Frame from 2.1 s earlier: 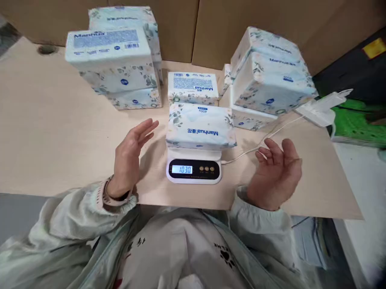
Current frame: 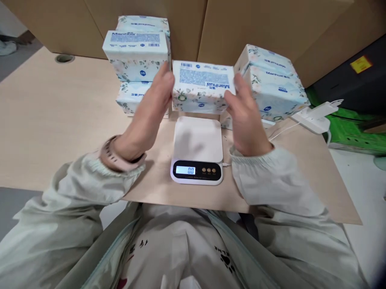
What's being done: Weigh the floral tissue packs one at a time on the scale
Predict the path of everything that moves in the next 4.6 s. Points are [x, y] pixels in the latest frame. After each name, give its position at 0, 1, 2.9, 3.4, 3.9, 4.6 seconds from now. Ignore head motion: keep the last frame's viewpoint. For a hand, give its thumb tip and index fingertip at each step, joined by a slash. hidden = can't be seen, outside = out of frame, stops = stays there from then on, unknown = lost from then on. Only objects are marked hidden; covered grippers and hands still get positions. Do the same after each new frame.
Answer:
floral tissue pack: [203, 87] [206, 129] [127, 71] stops
floral tissue pack: [277, 92] [277, 92] [277, 92] [277, 92] [235, 103] [203, 125]
left hand: [168, 77]/[180, 66] [146, 131]/[155, 123] [106, 69]/[105, 64] [215, 56]/[233, 72] [186, 109]/[190, 100] [137, 126]/[154, 127]
right hand: [224, 96]/[232, 78] [273, 153]/[262, 133] unknown

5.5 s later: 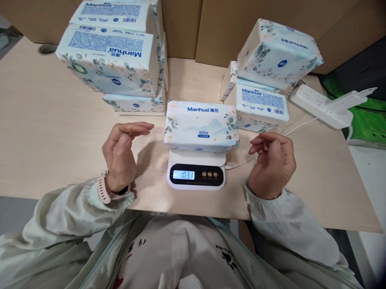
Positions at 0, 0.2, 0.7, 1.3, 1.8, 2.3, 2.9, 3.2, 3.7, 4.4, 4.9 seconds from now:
floral tissue pack: [201, 126] [201, 126] [202, 127] [199, 62] [200, 74] stops
floral tissue pack: [261, 107] [261, 107] [261, 107] [261, 107] [257, 107] [217, 115] [206, 122] stops
left hand: [121, 129]/[143, 131] [123, 128]/[145, 131] [156, 139]/[164, 122] [192, 66]/[186, 53] unknown
right hand: [276, 139]/[259, 138] [276, 139]/[260, 138] [228, 154]/[239, 124] [208, 79]/[209, 59] [306, 103]/[278, 108] [256, 143]/[256, 110] [258, 151]/[319, 108] [292, 139]/[254, 134] [279, 138]/[243, 136] [296, 143]/[328, 108] [290, 137]/[250, 133]

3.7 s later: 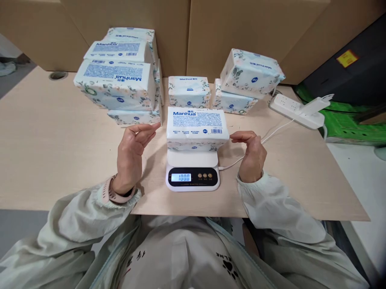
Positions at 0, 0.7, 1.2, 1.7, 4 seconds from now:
right hand: [257, 138]/[231, 139] [269, 141]/[288, 112] [265, 136]/[236, 136] [265, 134]/[232, 140] [297, 87]/[266, 78]

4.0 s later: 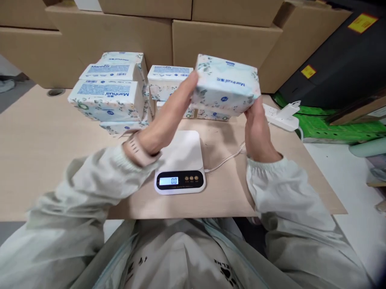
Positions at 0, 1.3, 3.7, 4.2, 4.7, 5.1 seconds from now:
floral tissue pack: [226, 85] [173, 109] stops
floral tissue pack: [214, 114] [214, 114] [216, 104] [226, 120] [207, 116] [175, 144]
right hand: [255, 99]/[235, 91] [235, 146]/[215, 152] [209, 102]/[220, 88] [230, 124]/[239, 104] [245, 143]/[248, 112] [206, 157]/[204, 136]

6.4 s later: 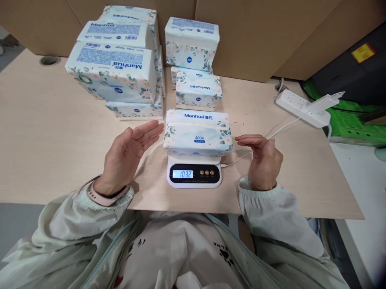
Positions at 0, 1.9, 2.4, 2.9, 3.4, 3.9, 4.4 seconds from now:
floral tissue pack: [111, 72] [111, 72] [111, 72] [192, 121] [197, 127] stops
floral tissue pack: [198, 133] [204, 64] stops
left hand: [134, 121]/[160, 123] [194, 67]/[194, 53] outside/[55, 54] [151, 154]/[160, 120] [128, 134]/[141, 112] [126, 136]/[146, 115] [125, 136]/[147, 116]
right hand: [272, 138]/[239, 143] [211, 79]/[223, 62] [157, 47]/[150, 67] [236, 154]/[227, 120] [260, 137]/[244, 128] [273, 142]/[243, 136] [280, 142]/[244, 140]

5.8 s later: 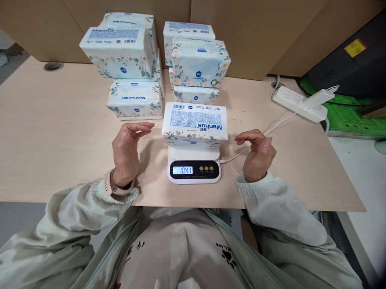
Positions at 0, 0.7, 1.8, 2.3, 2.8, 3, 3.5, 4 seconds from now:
floral tissue pack: [135, 99] [135, 99] [135, 99] [137, 98] [199, 125] stops
left hand: [119, 126]/[146, 130] [117, 123]/[145, 128] [46, 63]/[69, 72] [67, 98]/[124, 106] [145, 131]/[158, 116] [120, 125]/[140, 113] [129, 124]/[144, 121] [131, 125]/[147, 123]
right hand: [268, 137]/[237, 139] [266, 138]/[235, 140] [225, 86]/[213, 98] [162, 102]/[156, 85] [249, 129]/[237, 118] [270, 128]/[246, 126] [280, 128]/[245, 138] [282, 129]/[245, 140]

